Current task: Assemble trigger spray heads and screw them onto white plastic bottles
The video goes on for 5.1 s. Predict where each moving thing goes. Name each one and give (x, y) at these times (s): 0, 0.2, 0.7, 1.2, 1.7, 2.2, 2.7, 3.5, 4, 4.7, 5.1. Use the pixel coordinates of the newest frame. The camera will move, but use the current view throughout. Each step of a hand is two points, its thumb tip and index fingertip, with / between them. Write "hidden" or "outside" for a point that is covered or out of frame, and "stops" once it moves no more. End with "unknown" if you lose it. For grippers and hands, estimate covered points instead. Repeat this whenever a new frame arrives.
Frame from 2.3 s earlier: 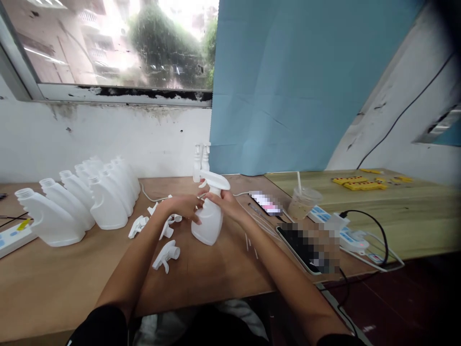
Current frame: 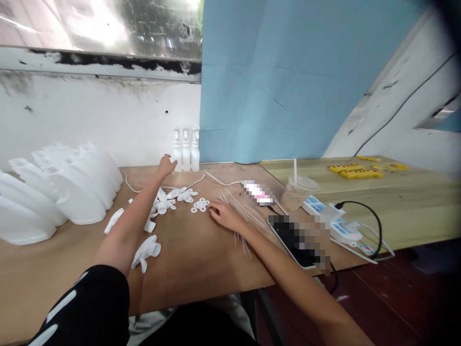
white trigger spray head: (146, 252) (146, 252) (171, 244) (182, 222) (182, 225) (184, 224) (183, 224) (183, 227) stops
small white ring gasket: hidden hidden hidden hidden (194, 213) (193, 212) (182, 223) hidden hidden hidden hidden
left hand: (178, 161)/(171, 157) (175, 184)/(175, 181) (173, 252)/(179, 244) (183, 229)/(185, 216) (184, 234)/(187, 216) (186, 231)/(188, 212) (186, 233)/(183, 215) (185, 236)/(183, 227) (184, 235)/(185, 224) (187, 234)/(189, 222) (186, 235)/(189, 223)
right hand: (212, 210)/(207, 211) (209, 213)/(200, 208) (202, 217)/(194, 212) (210, 206)/(200, 202) (202, 213)/(195, 213) (197, 210)/(192, 206) (190, 229)/(183, 225) (190, 233)/(184, 228) (188, 233)/(182, 228) (251, 207)/(251, 207) (247, 192)/(247, 192)

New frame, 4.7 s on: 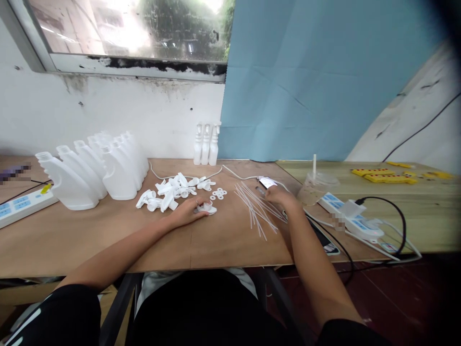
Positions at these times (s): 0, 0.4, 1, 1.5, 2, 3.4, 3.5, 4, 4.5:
white trigger spray head: (207, 209) (207, 208) (207, 208) (208, 208) (208, 209) (210, 209) (209, 213) (248, 175) (264, 166)
white plastic bottle: (71, 185) (71, 185) (71, 185) (71, 185) (71, 185) (71, 185) (71, 185) (68, 175) (61, 175)
thin clear dip tube: hidden hidden (254, 170) (224, 166) (223, 167) (203, 178) (205, 177) (231, 167) (237, 170)
left hand: (209, 214)/(210, 204) (208, 214)/(210, 205) (209, 215)/(210, 202) (209, 216)/(213, 202) (209, 216)/(212, 201) (212, 210)/(204, 191) (214, 212)/(206, 193) (93, 170)/(47, 159) (86, 181)/(50, 175)
right hand: (268, 199)/(267, 199) (265, 184)/(264, 185) (239, 176)/(236, 177) (212, 195)/(215, 200) (211, 197)/(215, 202) (221, 204)/(207, 200) (218, 207)/(205, 206) (240, 182)/(245, 172) (255, 170)/(258, 167)

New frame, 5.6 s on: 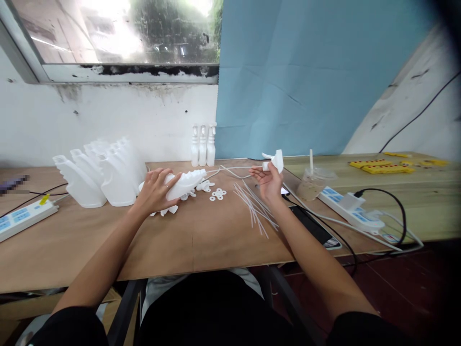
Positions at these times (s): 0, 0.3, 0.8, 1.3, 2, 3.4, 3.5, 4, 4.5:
white trigger spray head: (275, 161) (274, 161) (246, 151) (220, 156) (203, 158) (204, 161) stops
white plastic bottle: (179, 185) (179, 186) (210, 186) (214, 194) (202, 204) stops
left hand: (178, 195)/(182, 175) (178, 196)/(182, 175) (209, 204)/(205, 175) (223, 214)/(207, 186) (206, 157)/(200, 156) stops
right hand: (270, 163)/(265, 166) (267, 163)/(264, 166) (239, 162)/(232, 159) (218, 165)/(214, 165) (209, 168)/(201, 170) (204, 170)/(202, 163) stops

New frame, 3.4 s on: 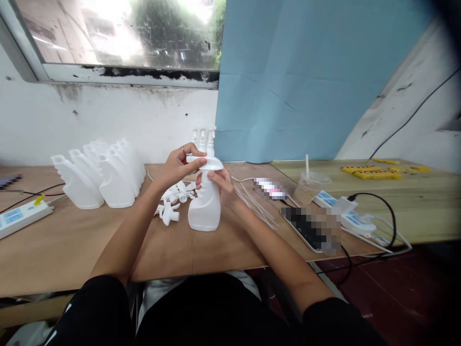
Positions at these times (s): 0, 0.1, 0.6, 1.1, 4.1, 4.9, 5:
white trigger spray head: (208, 163) (208, 163) (207, 164) (209, 164) (187, 133) stops
white plastic bottle: (205, 207) (205, 208) (205, 208) (205, 208) (187, 152) stops
left hand: (209, 161)/(201, 160) (209, 161)/(201, 161) (209, 162)/(200, 161) (208, 160)/(202, 161) (193, 162)/(187, 155) (196, 188)/(198, 182) (199, 185)/(200, 180)
right hand: (206, 172)/(204, 165) (203, 174)/(204, 165) (204, 174)/(204, 168) (204, 173)/(202, 168) (227, 200)/(224, 197) (221, 204)/(214, 195) (222, 202)/(215, 191)

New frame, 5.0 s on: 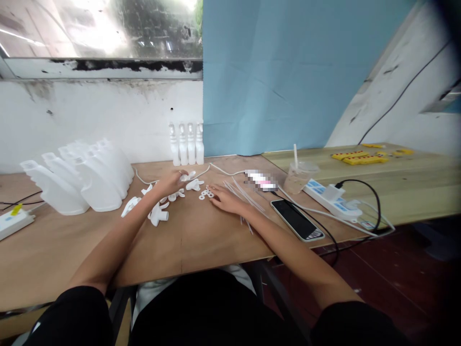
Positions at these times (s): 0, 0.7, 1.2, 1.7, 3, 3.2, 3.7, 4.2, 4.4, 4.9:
white trigger spray head: (187, 176) (194, 204) (197, 205) (200, 206) (199, 208) (201, 207) stops
left hand: (187, 183)/(188, 177) (195, 210)/(195, 195) (195, 209)/(195, 204) (198, 214)/(197, 204) (197, 213)/(200, 204) (198, 214)/(200, 205) (203, 218)/(202, 203) stops
right hand: (212, 198)/(204, 187) (203, 212)/(190, 206) (202, 211)/(194, 203) (201, 214)/(199, 206) (201, 212)/(194, 206) (199, 212)/(194, 206) (227, 194)/(223, 182) (230, 192)/(226, 189) (231, 193)/(225, 189) (234, 173)/(231, 166)

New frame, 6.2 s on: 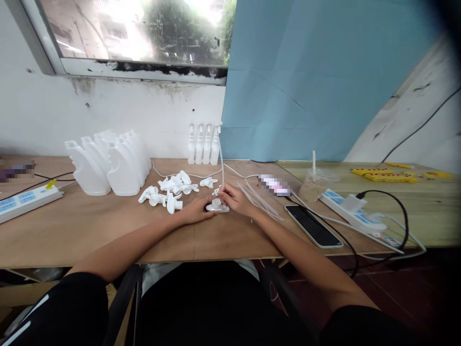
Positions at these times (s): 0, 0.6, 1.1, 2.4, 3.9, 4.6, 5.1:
white plastic bottle: (124, 173) (124, 173) (124, 173) (162, 164) (212, 174) (215, 190) (213, 190)
white trigger spray head: (217, 206) (217, 205) (216, 204) (246, 170) (236, 136) (217, 141) (217, 143)
thin clear dip tube: (222, 161) (218, 166) (214, 173) hidden hidden hidden hidden
left hand: (216, 213)/(222, 198) (216, 213)/(219, 200) (217, 210)/(216, 202) (170, 168)/(167, 153) (229, 170)/(220, 154) (209, 142)/(204, 136) (214, 137)/(211, 138)
right hand: (219, 193)/(222, 198) (215, 194)/(219, 198) (215, 197)/(214, 193) (251, 168)/(251, 170) (238, 137)/(232, 134) (216, 141)/(218, 144) (222, 147)/(216, 148)

